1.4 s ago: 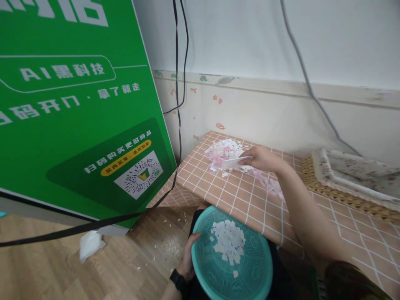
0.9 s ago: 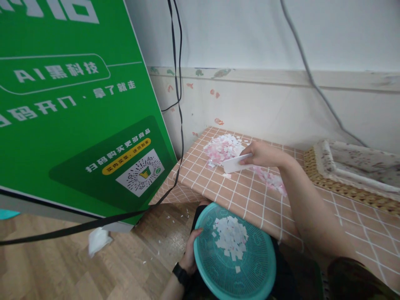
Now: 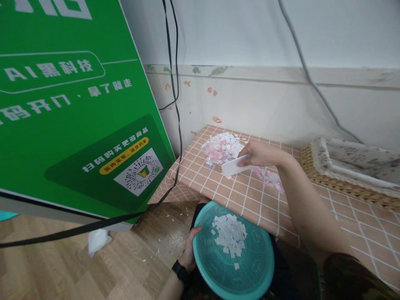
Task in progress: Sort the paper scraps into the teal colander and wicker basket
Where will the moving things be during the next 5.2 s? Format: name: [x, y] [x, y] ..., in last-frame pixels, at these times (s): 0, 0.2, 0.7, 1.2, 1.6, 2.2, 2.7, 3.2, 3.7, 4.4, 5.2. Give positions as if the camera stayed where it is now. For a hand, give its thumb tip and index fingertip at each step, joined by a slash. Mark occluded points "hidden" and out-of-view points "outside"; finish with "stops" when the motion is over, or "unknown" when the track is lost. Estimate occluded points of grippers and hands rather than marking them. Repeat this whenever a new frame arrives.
teal plastic colander: [233, 249] [234, 250] [234, 249] [233, 250] [234, 250] [233, 250] [232, 250] [228, 246] [230, 246] [229, 247] [214, 238]
white plastic scraper card: [236, 166] [244, 167] [246, 166] [247, 163] [251, 166] [253, 165] [274, 158] outside [335, 201] [264, 188] [238, 179]
left hand: [202, 225]/[208, 226] [202, 225]/[209, 226] [202, 226]/[211, 230] [203, 226]/[211, 229] [202, 226]/[210, 229] [202, 226]/[211, 229] [202, 227]/[208, 230] [202, 228]/[206, 226] [203, 229]/[206, 229] [201, 231]/[203, 230] [188, 225]/[193, 222]
right hand: [243, 164]/[243, 165] [249, 164]/[251, 165] [253, 164]/[254, 164] [254, 161]/[256, 162] [255, 162]/[256, 163] [259, 162]/[258, 162] [281, 157]/[283, 159] outside [356, 211]/[349, 205] [271, 193]/[269, 193] [244, 185]/[249, 186]

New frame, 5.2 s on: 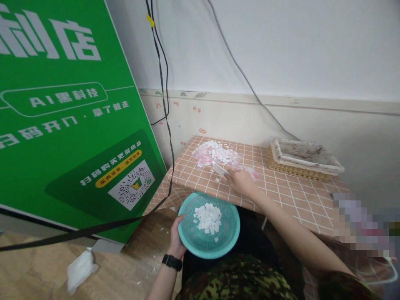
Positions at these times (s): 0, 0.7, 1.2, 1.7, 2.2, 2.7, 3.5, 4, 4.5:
teal plastic colander: [209, 224] [202, 215] [204, 215] [218, 230] [227, 228] stops
white plastic scraper card: [222, 172] [211, 181] [230, 178] [208, 162] [206, 159] [213, 162] [213, 158] [214, 161] [216, 162]
left hand: [186, 217]/[190, 215] [178, 208]/[184, 205] [180, 209]/[185, 206] [191, 216]/[195, 217] [198, 221]/[206, 221] stops
right hand: [227, 175]/[230, 177] [220, 186]/[220, 185] [236, 182]/[236, 185] [214, 162]/[216, 165] [212, 157]/[214, 159] [218, 159]/[220, 160] [217, 157]/[220, 158] [219, 158]/[221, 160] [220, 158]/[222, 160]

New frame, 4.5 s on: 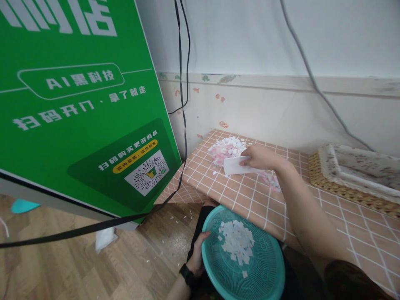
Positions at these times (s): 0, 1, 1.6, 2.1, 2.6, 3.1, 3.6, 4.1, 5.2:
teal plastic colander: [243, 253] [243, 253] [243, 253] [242, 253] [242, 253] [242, 253] [243, 253] [242, 253] [215, 235]
white plastic scraper card: [238, 166] [234, 165] [235, 166] [236, 167] [234, 165] [226, 167] [234, 169] [231, 170] [239, 165]
left hand: [208, 232]/[218, 233] [209, 232]/[218, 233] [208, 232]/[218, 233] [208, 232]/[218, 233] [208, 232]/[218, 234] [208, 231]/[218, 232] [208, 232]/[218, 232] [207, 231]/[217, 233] [187, 216]/[192, 218]
right hand: [244, 163]/[246, 164] [241, 163]/[243, 164] [240, 164]/[243, 165] [241, 165]/[245, 166] [240, 164]/[243, 165] [231, 165]/[235, 167] [238, 166]/[242, 168] [236, 168]/[240, 170] [242, 163]/[246, 165]

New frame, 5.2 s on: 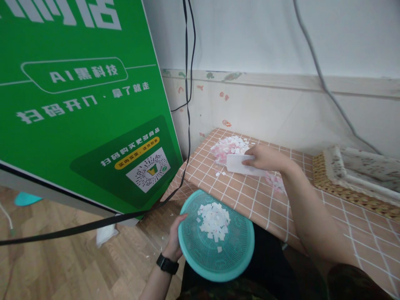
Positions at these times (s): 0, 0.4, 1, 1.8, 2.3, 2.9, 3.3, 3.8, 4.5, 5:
teal plastic colander: [216, 234] [210, 229] [209, 229] [206, 227] [206, 227] [207, 227] [207, 230] [207, 232] [213, 241] [233, 259]
white plastic scraper card: [242, 164] [233, 167] [236, 171] [222, 183] [220, 193] [219, 188] [226, 164] [226, 163] [230, 169] [196, 179]
left hand: [188, 215]/[194, 217] [182, 211]/[188, 212] [182, 211]/[186, 211] [179, 209]/[184, 209] [179, 209]/[184, 209] [178, 209]/[185, 208] [179, 211]/[185, 212] [180, 212]/[184, 214] [187, 216]/[190, 218] [204, 227]/[209, 232]
right hand: [245, 163]/[250, 164] [236, 166]/[241, 168] [237, 169]/[243, 172] [227, 188]/[231, 192] [227, 200]/[227, 201] [228, 193]/[228, 196] [234, 166]/[237, 169] [234, 164]/[237, 167] [238, 171]/[237, 172] [201, 191]/[197, 187]

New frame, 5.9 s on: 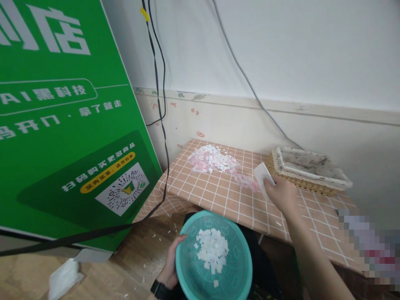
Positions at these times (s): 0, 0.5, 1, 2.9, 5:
teal plastic colander: [214, 256] [200, 269] [219, 253] [293, 191] [312, 176]
white plastic scraper card: [264, 180] [263, 172] [327, 186] hidden [279, 249]
fabric-lined wicker basket: [308, 171] [308, 171] [308, 171] hidden [206, 286]
left hand: [187, 235]/[190, 239] [166, 254]/[168, 258] [178, 227]/[184, 229] [269, 183]/[273, 189] outside/[180, 282]
right hand: [265, 179]/[264, 183] [269, 173]/[268, 170] [339, 188]/[336, 181] unknown

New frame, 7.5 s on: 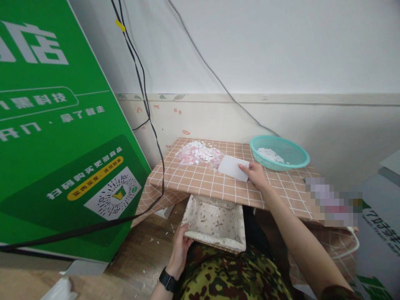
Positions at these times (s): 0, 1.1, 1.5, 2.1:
white plastic scraper card: [234, 168] [237, 168] [236, 169] [230, 177]
right hand: [241, 165]/[240, 166] [242, 165]/[242, 166] [241, 166]/[241, 167] [237, 175]/[235, 177]

